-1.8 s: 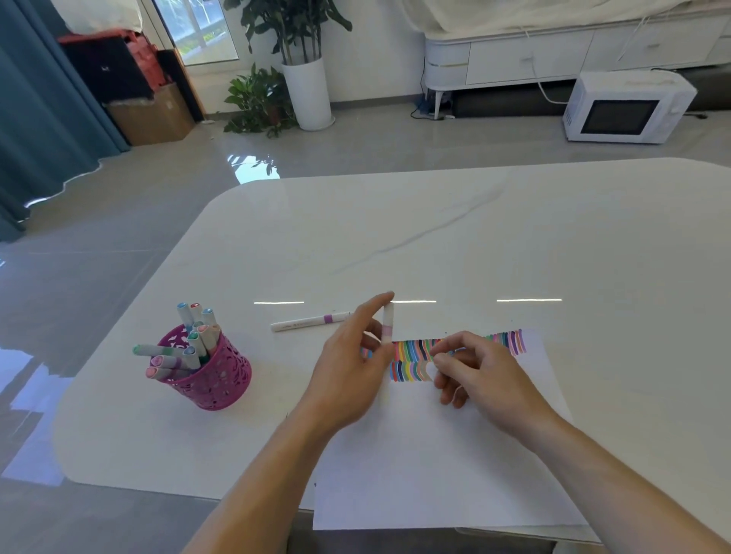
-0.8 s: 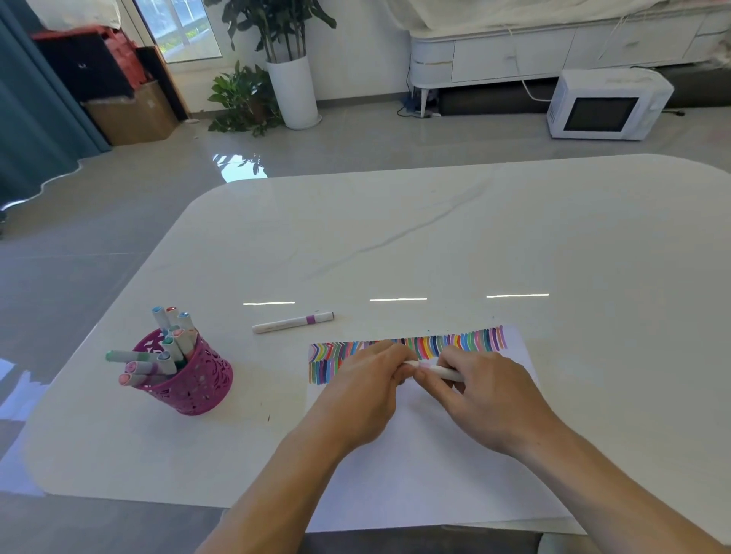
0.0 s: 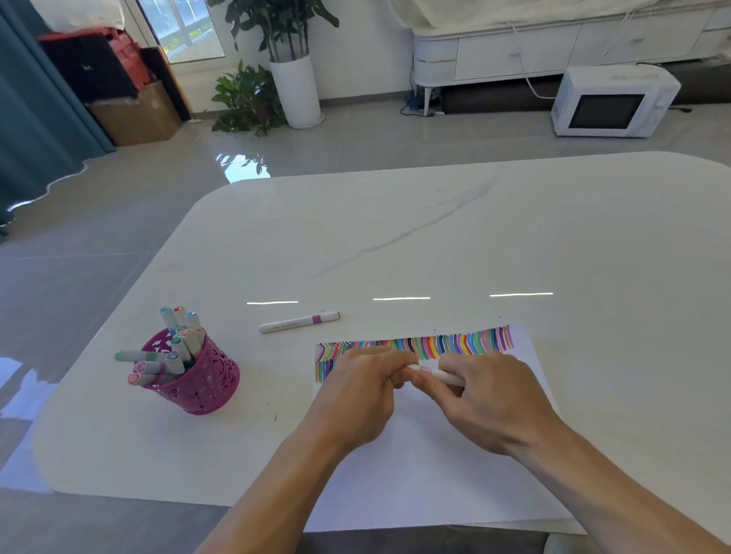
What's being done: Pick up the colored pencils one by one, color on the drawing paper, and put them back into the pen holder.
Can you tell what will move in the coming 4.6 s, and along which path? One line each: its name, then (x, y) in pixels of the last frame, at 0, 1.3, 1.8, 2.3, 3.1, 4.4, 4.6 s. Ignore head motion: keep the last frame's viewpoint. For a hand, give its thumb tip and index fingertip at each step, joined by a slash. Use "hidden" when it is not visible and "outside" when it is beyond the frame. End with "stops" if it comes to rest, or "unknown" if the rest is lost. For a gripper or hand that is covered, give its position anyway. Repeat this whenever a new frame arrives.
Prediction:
white marker with pink band: (434, 374) (465, 360) (462, 367) (459, 371) (475, 357) (444, 340) (444, 341)
left hand: (388, 368)/(417, 372) (400, 376)/(413, 370) (404, 386)/(416, 374) (404, 387)/(416, 376) (401, 383)/(412, 374) (396, 353)/(406, 378) (395, 350)/(414, 365)
right hand: (415, 372)/(466, 397) (432, 356)/(439, 346) (436, 362)/(450, 365) (432, 365)/(450, 373) (445, 356)/(465, 360) (436, 334)/(437, 343) (435, 335)/(436, 343)

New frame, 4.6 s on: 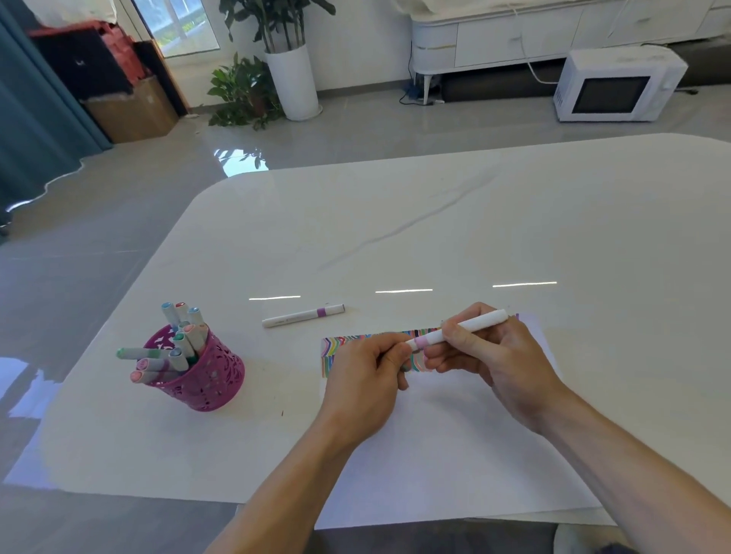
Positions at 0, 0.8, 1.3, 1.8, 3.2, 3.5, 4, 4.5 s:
white marker with pink band: (453, 331) (397, 306) (247, 270) (196, 290) (200, 328) stops
white marker with purple band: (304, 315) (304, 315) (304, 315) (304, 315) (304, 315) (304, 315) (304, 341) (362, 311)
left hand: (403, 342)/(423, 356) (373, 299)/(372, 289) (243, 270)/(246, 245) (196, 292)/(199, 260) (311, 327)/(307, 302) (299, 333)/(298, 306) (294, 341)/(295, 340) (360, 321)/(366, 294)
right hand: (444, 325)/(445, 333) (445, 325)/(445, 318) (449, 336)/(445, 329) (447, 347)/(443, 339) (446, 349)/(447, 346) (448, 347)/(447, 341) (447, 348)/(445, 342) (439, 344)/(434, 343)

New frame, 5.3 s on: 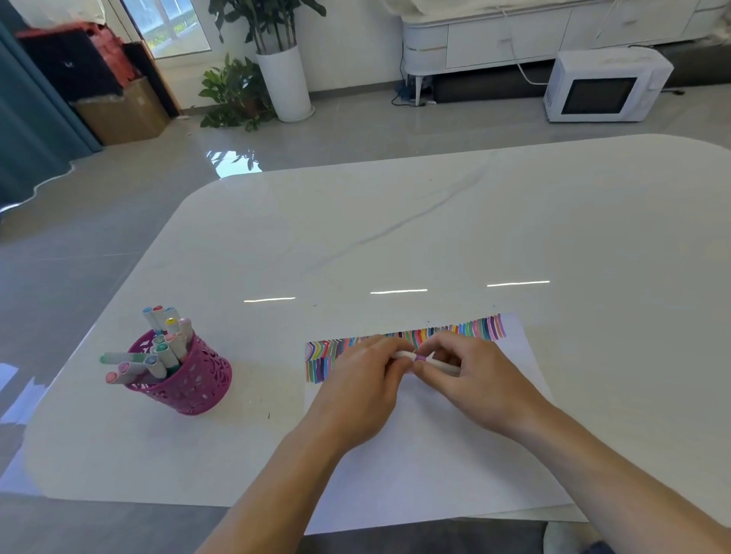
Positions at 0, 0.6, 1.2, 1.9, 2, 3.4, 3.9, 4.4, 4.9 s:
white marker with purple band: (432, 362) (426, 382) (445, 340) (449, 357) (451, 359) (448, 366) (456, 341) (449, 320) (426, 333)
left hand: (407, 353)/(421, 352) (397, 365)/(409, 379) (395, 369)/(410, 361) (394, 386)/(403, 380) (394, 386)/(402, 378) (393, 389)/(401, 380) (389, 373)/(399, 363) (376, 344)/(394, 342) (380, 346)/(397, 354)
right hand: (411, 362)/(418, 366) (402, 376)/(445, 398) (441, 335)/(426, 332) (418, 345)/(421, 348) (428, 341)/(420, 358) (425, 364)/(450, 369) (429, 337)/(438, 339) (440, 313)/(440, 324) (425, 327)/(425, 337)

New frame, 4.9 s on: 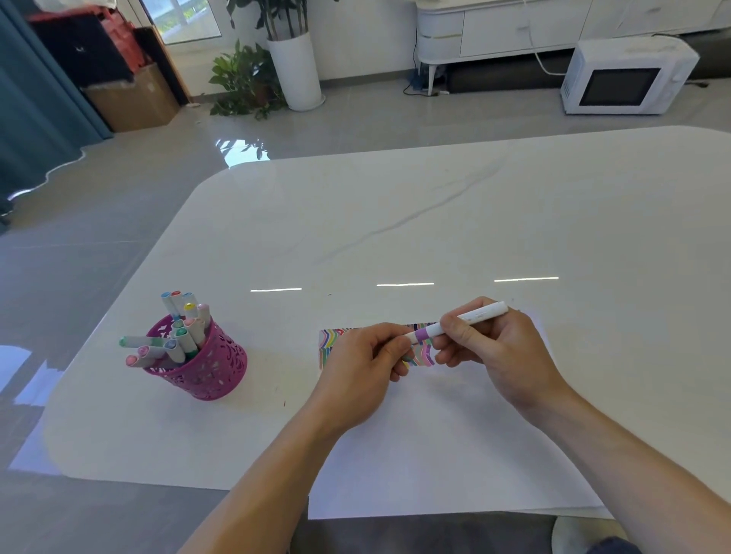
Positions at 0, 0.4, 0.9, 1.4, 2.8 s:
white marker with purple band: (455, 323) (458, 324) (457, 321) (361, 319) (194, 322)
left hand: (399, 337)/(415, 345) (404, 338)/(418, 350) (408, 336)/(421, 344) (356, 288)/(358, 283) (209, 316)/(203, 302)
right hand: (446, 318)/(445, 329) (451, 318)/(447, 328) (452, 314)/(444, 325) (455, 325)/(454, 330) (457, 334)/(457, 336)

